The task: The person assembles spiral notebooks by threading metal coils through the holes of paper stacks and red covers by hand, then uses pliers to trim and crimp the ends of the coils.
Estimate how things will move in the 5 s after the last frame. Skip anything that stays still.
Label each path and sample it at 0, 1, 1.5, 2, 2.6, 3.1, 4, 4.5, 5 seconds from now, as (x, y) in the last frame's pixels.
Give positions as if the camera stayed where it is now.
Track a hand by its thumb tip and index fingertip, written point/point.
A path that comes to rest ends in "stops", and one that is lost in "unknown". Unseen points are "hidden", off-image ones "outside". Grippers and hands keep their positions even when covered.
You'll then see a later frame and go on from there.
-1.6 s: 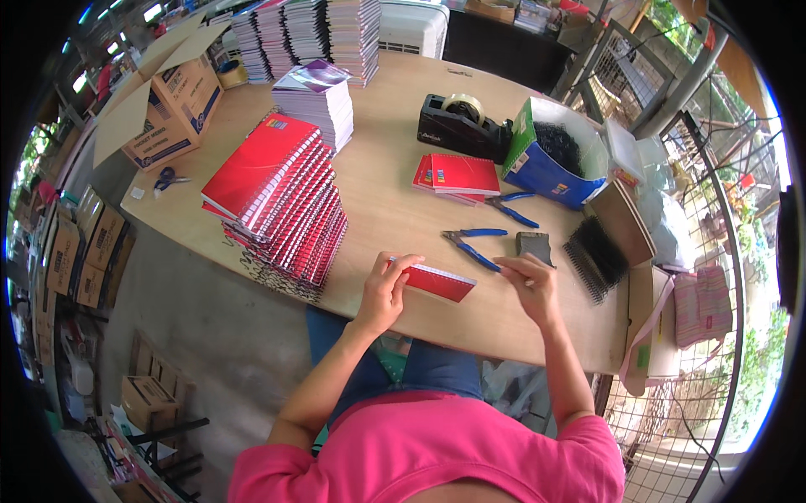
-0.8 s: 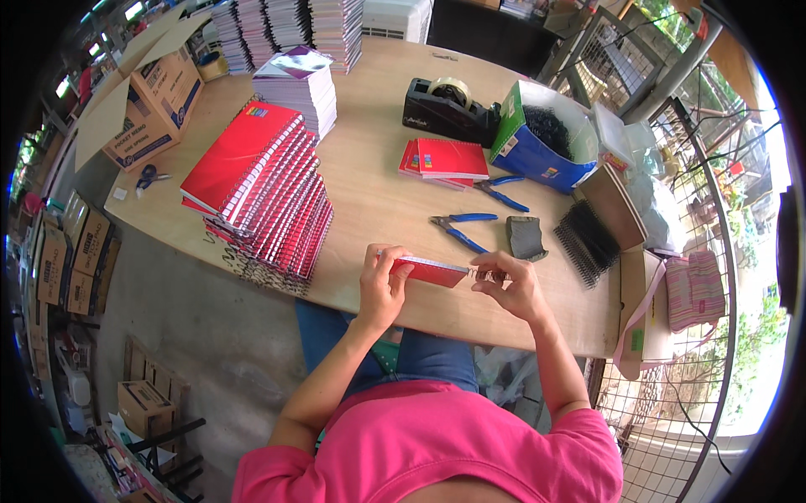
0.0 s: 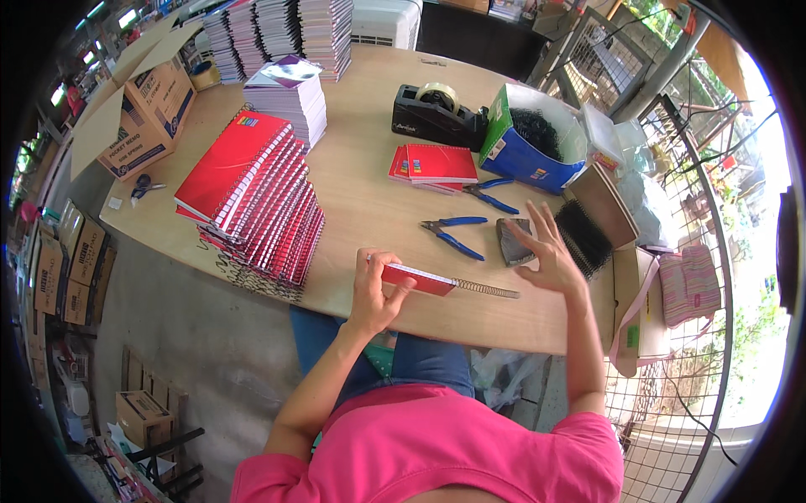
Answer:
red notebook: (418, 279) (416, 280) (414, 284) (424, 285) (411, 277) (410, 294) (234, 161) stops
red notebook: (442, 163) (442, 163) (442, 163) (442, 163) (442, 163) (442, 163) (442, 163) (443, 159) (420, 270)
black spiral coil: (485, 289) (473, 305) (452, 295) (439, 279) (429, 258) (432, 277) (204, 151) stops
black spiral coil: hidden hidden hidden hidden hidden hidden hidden (563, 244) (528, 262)
blue-handled pliers: (450, 233) (450, 233) (450, 233) (450, 233) (456, 225) (411, 268) (485, 268) (482, 243) (482, 243)
curved dark gray rubber pad: (515, 241) (455, 257) (434, 268) (411, 248) (409, 212) stops
left hand: (419, 276)/(398, 259) (419, 275)/(395, 250) (395, 273)/(387, 257) (397, 271)/(382, 245) (387, 257)/(356, 212) (391, 263)/(361, 214) (209, 183)/(197, 156) (419, 158)/(402, 149) (378, 268)/(399, 243)
right hand: (515, 261)/(508, 229) (461, 257)/(459, 246) (440, 267)/(440, 256) (422, 250)/(415, 237) (468, 241)/(470, 200) (446, 251)/(416, 232) (501, 266)/(505, 245) (558, 246)/(566, 238) (518, 260)/(509, 243)

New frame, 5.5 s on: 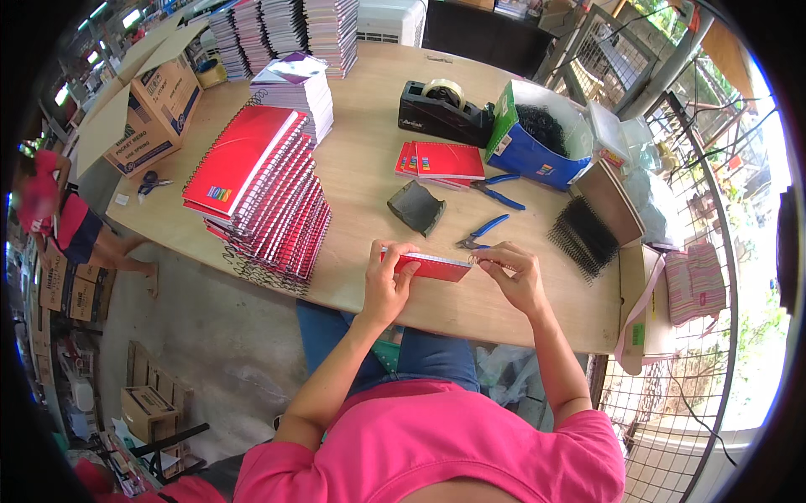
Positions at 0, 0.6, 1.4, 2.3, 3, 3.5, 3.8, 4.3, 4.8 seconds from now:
red notebook: (432, 267) (434, 265) (433, 266) (428, 270) (431, 271) (439, 277) (445, 284) (438, 277) (441, 288)
black spiral coil: (496, 265) (497, 261) (497, 269) (493, 292) (480, 279) (470, 284) (464, 280) (456, 263) (462, 277)
curved dark gray rubber pad: (416, 207) (416, 207) (416, 207) (483, 261) (472, 243) (454, 252) (446, 249) (433, 230) (433, 230)
left hand: (420, 260)/(414, 248) (420, 259)/(413, 249) (420, 259)/(413, 251) (435, 269)/(412, 251) (416, 258)/(400, 247) (413, 260)/(408, 249) (421, 261)/(408, 238) (409, 258)/(399, 215) (423, 261)/(406, 210)
right hand: (484, 264)/(477, 252) (481, 262)/(480, 252) (468, 275)/(469, 263) (482, 275)/(469, 253) (476, 242)/(460, 240) (468, 245)/(446, 250) (447, 248)/(442, 246) (487, 253)/(493, 221) (466, 253)/(448, 221)

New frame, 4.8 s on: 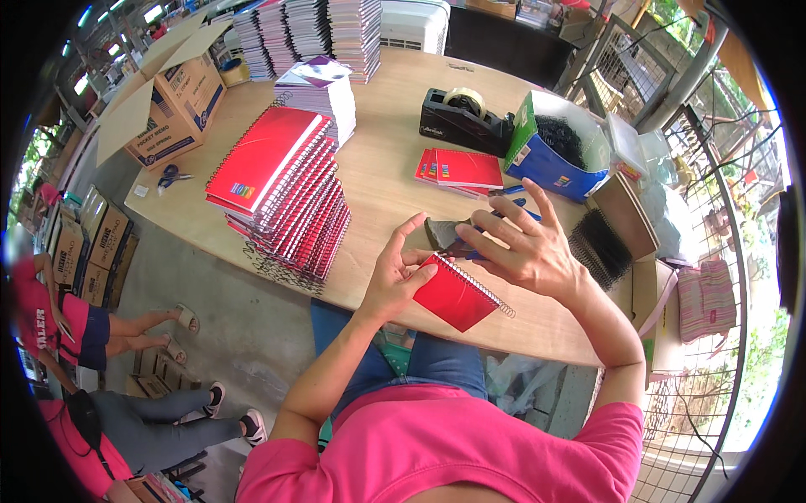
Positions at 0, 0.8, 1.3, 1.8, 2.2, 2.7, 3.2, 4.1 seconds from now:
red notebook: (453, 294) (217, 113) (260, 177) (256, 161) stops
red notebook: (469, 169) (469, 169) (469, 169) (461, 166) (451, 157) (453, 276) stops
black spiral coil: (475, 284) (234, 83) (295, 175) (283, 170) stops
black spiral coil: hidden hidden hidden (576, 251) (575, 255) (531, 274) (515, 282) (518, 283)
blue-handled pliers: (479, 246) (562, 245) (503, 262) (512, 232) stops
left hand: (436, 267)/(422, 216) (175, 57)/(202, 50) (305, 126)/(326, 123) (429, 162)/(415, 153) (429, 151)/(417, 140) (431, 275)/(437, 262) (434, 269)/(434, 263) (435, 270)/(434, 265)
right hand: (479, 260)/(463, 228) (561, 247)/(562, 227) (516, 279)/(525, 252) (572, 254)/(579, 239) (582, 256)/(587, 245) (521, 277)/(516, 259) (502, 281)/(496, 272) (490, 288)/(490, 273)

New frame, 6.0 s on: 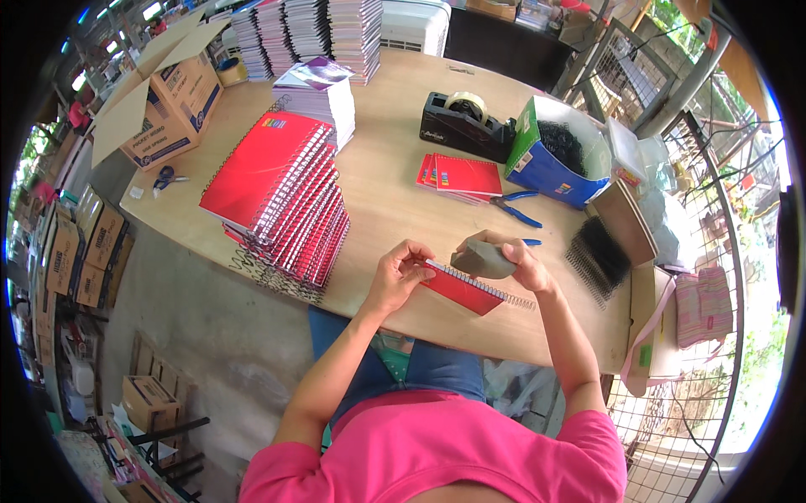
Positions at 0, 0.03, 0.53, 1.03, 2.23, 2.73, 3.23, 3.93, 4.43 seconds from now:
red notebook: (461, 289) (460, 290) (460, 293) (456, 291) (458, 297) (373, 168) (261, 164) stops
red notebook: (469, 176) (469, 176) (469, 176) (469, 176) (469, 176) (469, 176) (469, 176) (443, 164) (443, 291)
black spiral coil: (489, 289) (486, 294) (477, 287) (474, 277) (482, 283) (363, 108) (237, 142) stops
black spiral coil: hidden hidden hidden hidden hidden hidden hidden (587, 261) (528, 292)
blue-handled pliers: (526, 243) (526, 243) (526, 243) (510, 253) (529, 282) (597, 260) (524, 279) (503, 258) (503, 258)
curved dark gray rubber pad: (484, 260) (478, 265) (457, 256) (458, 243) stops
left hand: (436, 270)/(428, 255) (436, 270)/(428, 252) (437, 271)/(422, 243) (436, 268)/(422, 221) (445, 266)/(425, 215) (269, 167)/(269, 114) (195, 173)/(189, 143) (424, 152)/(409, 137) (420, 284)/(427, 266)
right hand: (486, 254)/(469, 260) (489, 250)/(469, 263) (467, 250)/(457, 246) (507, 265)/(516, 230) (501, 265)/(487, 246) (578, 248)/(581, 219) (524, 282)/(531, 259) (594, 251)/(600, 245) (513, 290)/(511, 277)

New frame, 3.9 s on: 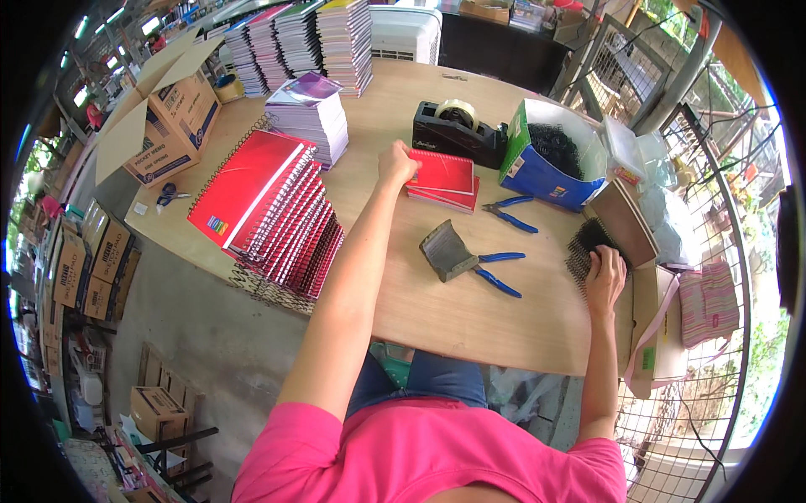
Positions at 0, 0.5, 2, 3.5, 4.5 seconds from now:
red notebook: (441, 172) (440, 299) (434, 300) (432, 293) (438, 300)
black spiral coil: (587, 264) (524, 298) (497, 305) (489, 315) (458, 305)
curved dark gray rubber pad: (447, 250) (447, 250) (447, 250) (466, 285) (442, 273)
left hand: (421, 161)/(405, 146) (416, 292)/(422, 276) (418, 296)/(416, 289) (438, 294)/(417, 275) (413, 280)/(403, 263)
right hand: (594, 253)/(599, 247) (510, 297)/(507, 284) (478, 253)/(494, 236) (472, 297)/(462, 277) (448, 274)/(445, 268)

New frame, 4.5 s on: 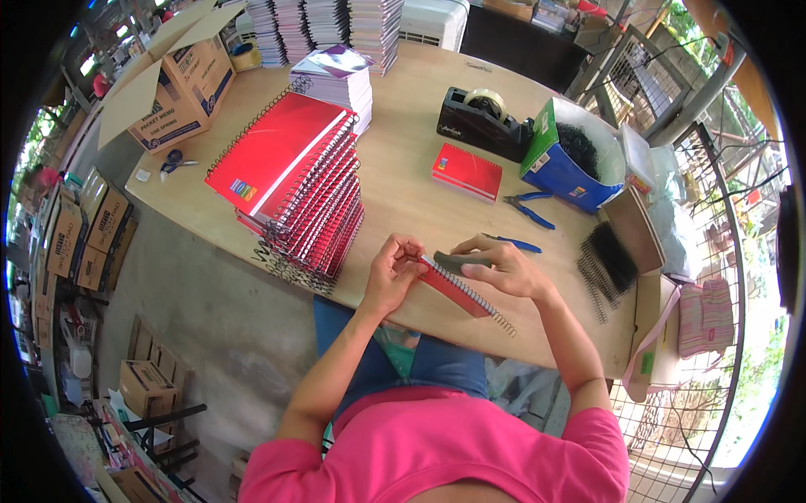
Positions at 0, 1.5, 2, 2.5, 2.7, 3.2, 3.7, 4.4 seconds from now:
red notebook: (453, 289) (450, 308) (193, 265) (277, 171) (272, 159) stops
red notebook: (467, 170) (467, 170) (467, 170) (467, 170) (467, 170) (468, 170) (480, 287) (462, 287)
black spiral coil: (474, 296) (470, 294) (190, 193) (307, 164) (301, 168) stops
black spiral coil: hidden hidden hidden hidden hidden (592, 268) (592, 287) (521, 287)
blue-handled pliers: (514, 244) (484, 270) (592, 251) (518, 282) (520, 277) (514, 254) stops
curved dark gray rubber pad: (461, 263) (444, 250) stops
left hand: (428, 267)/(419, 249) (435, 276)/(410, 217) (211, 66)/(243, 60) (343, 109)/(371, 112) (356, 58)/(400, 33) (456, 154)/(437, 148) (444, 260)/(446, 221) (441, 281)/(442, 269)
right hand: (467, 264)/(462, 257) (490, 285)/(478, 252) (582, 258)/(584, 234) (525, 290)/(531, 265) (526, 287)/(533, 258) (585, 272)/(592, 269) (601, 270)/(600, 256) (510, 284)/(504, 274)

